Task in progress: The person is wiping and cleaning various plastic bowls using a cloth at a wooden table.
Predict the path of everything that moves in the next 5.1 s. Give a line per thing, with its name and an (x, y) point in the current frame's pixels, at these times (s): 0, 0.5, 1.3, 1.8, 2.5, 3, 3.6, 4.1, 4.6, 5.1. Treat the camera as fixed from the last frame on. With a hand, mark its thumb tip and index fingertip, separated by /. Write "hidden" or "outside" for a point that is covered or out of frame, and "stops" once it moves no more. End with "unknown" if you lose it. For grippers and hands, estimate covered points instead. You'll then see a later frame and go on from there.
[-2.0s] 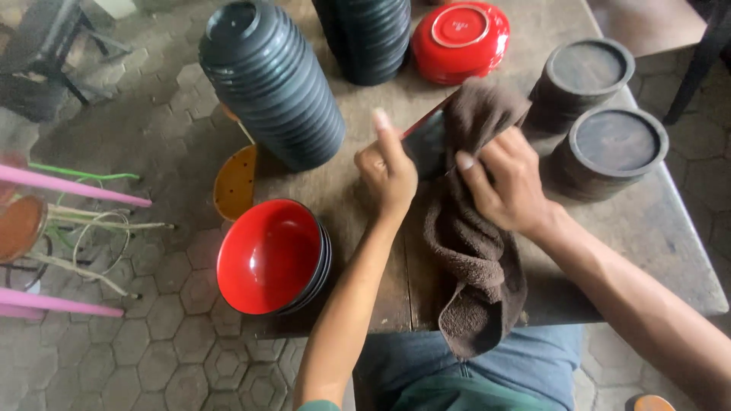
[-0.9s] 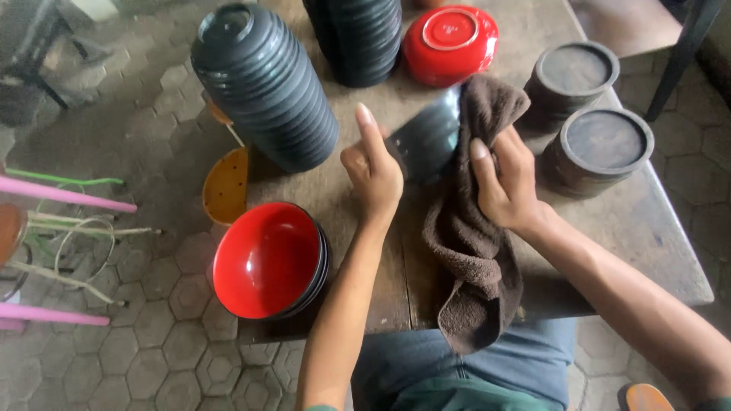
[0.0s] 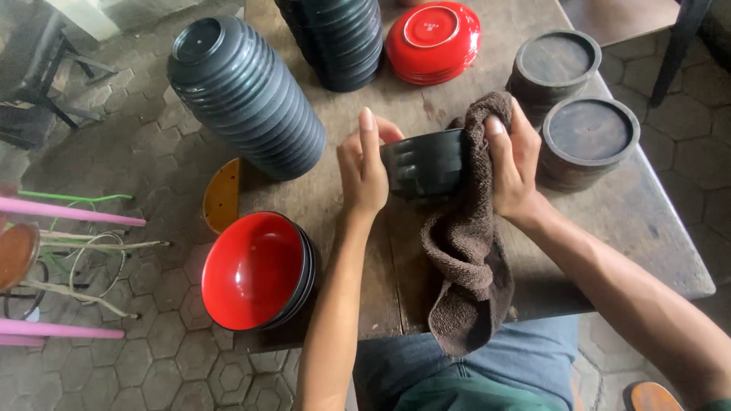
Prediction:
black bowl with red interior: (426, 163) (408, 133) (399, 135) (425, 145) (388, 121) (410, 122) (391, 128) (426, 155) (384, 125) (373, 125)
brown cloth: (468, 228) (461, 227) (463, 215) (476, 208) (459, 236) (457, 233) (453, 222) (467, 226) (453, 227) (457, 234)
left hand: (363, 116)/(401, 148) (358, 124)/(387, 173) (328, 107)/(360, 130) (358, 107)/(391, 112) (349, 125)/(385, 121) (395, 128)/(420, 166) (341, 123)/(373, 120) (398, 115)/(406, 172) (328, 110)/(371, 114) (309, 112)/(356, 108)
right hand: (496, 119)/(476, 115) (453, 144)/(448, 125) (475, 137)/(462, 110) (497, 129)/(475, 119) (416, 189)/(414, 177) (437, 170)/(426, 152) (415, 185)/(418, 183) (478, 127)/(464, 116) (436, 186)/(428, 178) (452, 166)/(439, 154)

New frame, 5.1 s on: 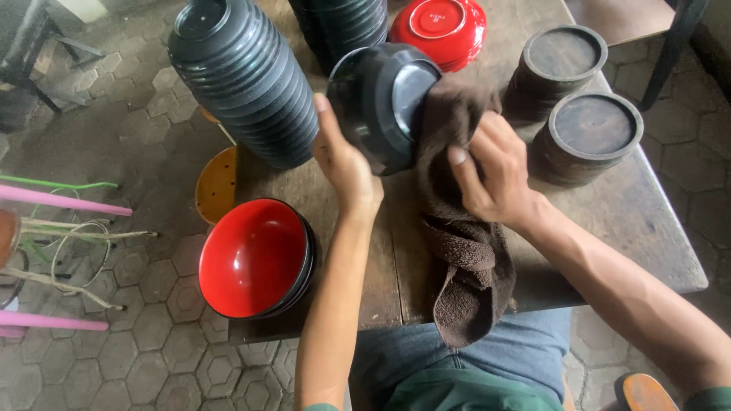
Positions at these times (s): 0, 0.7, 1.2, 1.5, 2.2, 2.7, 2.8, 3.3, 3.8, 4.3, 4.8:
black bowl with red interior: (385, 108) (406, 109) (376, 104) (392, 100) (376, 106) (399, 105) (396, 107) (371, 106) (409, 115) (392, 104) (397, 104)
brown cloth: (464, 223) (463, 221) (465, 225) (461, 228) (460, 226) (457, 230) (454, 221) (457, 219) (461, 211) (462, 241) (464, 226)
left hand: (320, 93)/(368, 90) (345, 96)/(388, 125) (312, 110)/(328, 104) (335, 98)/(373, 102) (314, 100)/(331, 94) (332, 96)/(385, 122) (332, 102)/(379, 134) (299, 99)/(352, 93) (349, 100)/(384, 144) (333, 102)/(380, 106) (367, 100)/(382, 152)
right hand: (462, 154)/(448, 142) (456, 172)/(448, 161) (438, 177)/(432, 167) (431, 184)/(435, 180) (446, 164)/(444, 154) (451, 178)/(442, 168) (455, 163)/(446, 152) (447, 159)/(439, 141) (486, 129)/(473, 107) (422, 196)/(427, 194) (478, 123)/(467, 119)

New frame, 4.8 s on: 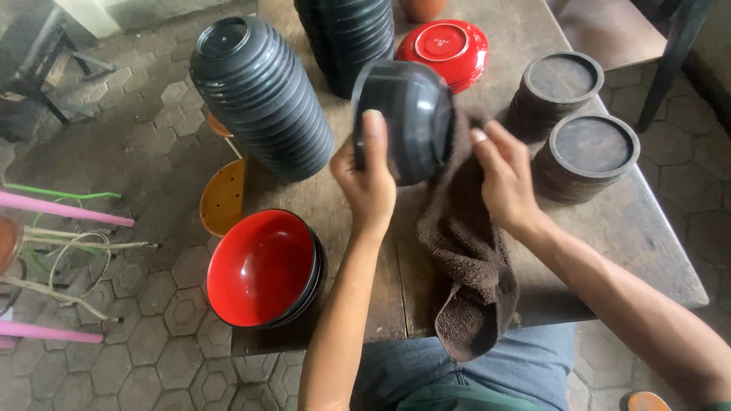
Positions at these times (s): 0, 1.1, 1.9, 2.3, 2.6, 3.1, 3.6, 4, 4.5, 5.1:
black bowl with red interior: (403, 122) (403, 118) (388, 108) (464, 127) (444, 128) (447, 123) (432, 122) (455, 125) (460, 116) (425, 121)
brown cloth: (466, 240) (471, 265) (461, 246) (474, 251) (468, 253) (468, 252) (464, 246) (466, 250) (466, 244) (468, 255)
left hand: (375, 118)/(387, 167) (457, 176)/(442, 175) (312, 108)/(338, 85) (402, 124)/(405, 93) (387, 127)/(393, 95) (376, 121)/(390, 90) (381, 112)/(384, 106) (405, 126)/(403, 94) (400, 128)/(403, 92) (362, 125)/(369, 93)
right hand: (479, 141)/(468, 137) (452, 178)/(450, 160) (475, 139)/(461, 121) (417, 213)/(413, 168) (419, 213)/(407, 187) (414, 222)/(414, 193) (441, 202)/(426, 188) (426, 221)/(417, 180) (441, 203)/(426, 178) (419, 227)/(414, 199)

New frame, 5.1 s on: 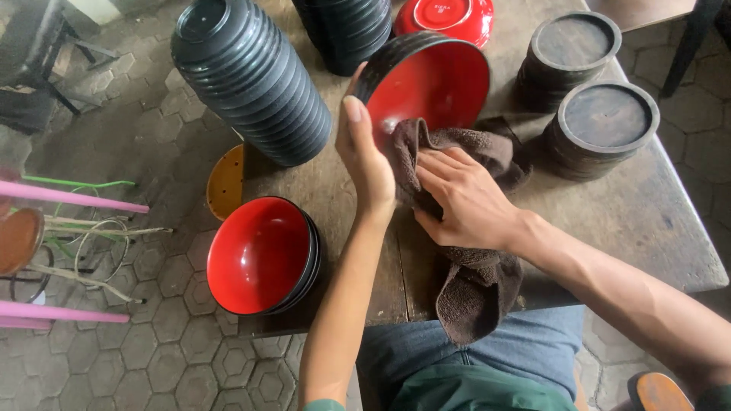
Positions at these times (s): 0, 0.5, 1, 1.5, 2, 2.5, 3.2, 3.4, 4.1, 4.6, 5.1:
black bowl with red interior: (423, 97) (447, 94) (464, 110) (468, 98) (450, 106) (461, 100) (475, 121) (454, 106) (487, 110) (496, 84) (425, 90)
brown cloth: (471, 240) (471, 232) (474, 243) (468, 234) (464, 243) (468, 234) (453, 240) (463, 245) (459, 230) (459, 242) (455, 242)
left hand: (354, 105)/(362, 69) (388, 103)/(382, 63) (415, 104)/(411, 74) (388, 108)/(398, 70) (401, 102)/(396, 76) (406, 101)/(409, 68) (396, 97)/(427, 75) (385, 96)/(400, 71) (379, 95)/(418, 65) (432, 123)/(438, 81) (408, 125)/(384, 78)
right hand: (420, 211)/(415, 182) (448, 184)/(435, 171) (430, 206)/(427, 179) (438, 188)/(425, 154) (405, 201)/(420, 171) (433, 190)/(427, 148) (430, 219)/(408, 147) (424, 207)/(423, 163) (433, 198)/(410, 137) (457, 131)/(467, 141) (435, 186)/(415, 166)

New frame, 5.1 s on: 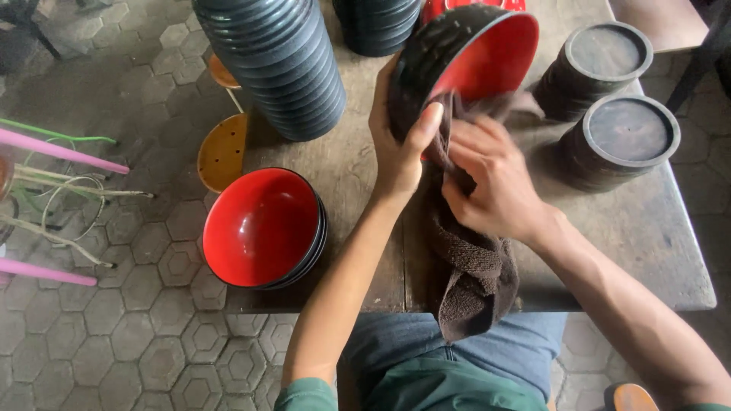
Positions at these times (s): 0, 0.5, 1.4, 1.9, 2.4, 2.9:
black bowl with red interior: (461, 74) (517, 99) (485, 88) (476, 94) (489, 106) (509, 90)
brown cloth: (471, 234) (473, 219) (473, 223) (466, 226) (462, 249) (478, 204)
left hand: (439, 109)/(419, 56) (436, 111)/(467, 73) (446, 96)/(444, 50) (464, 114)/(454, 56) (499, 143)/(475, 61) (465, 124)/(473, 50)
right hand: (451, 177)/(433, 154) (435, 205)/(439, 165) (444, 156)/(449, 119) (418, 180)/(460, 94) (451, 199)/(441, 142) (517, 143)/(524, 137)

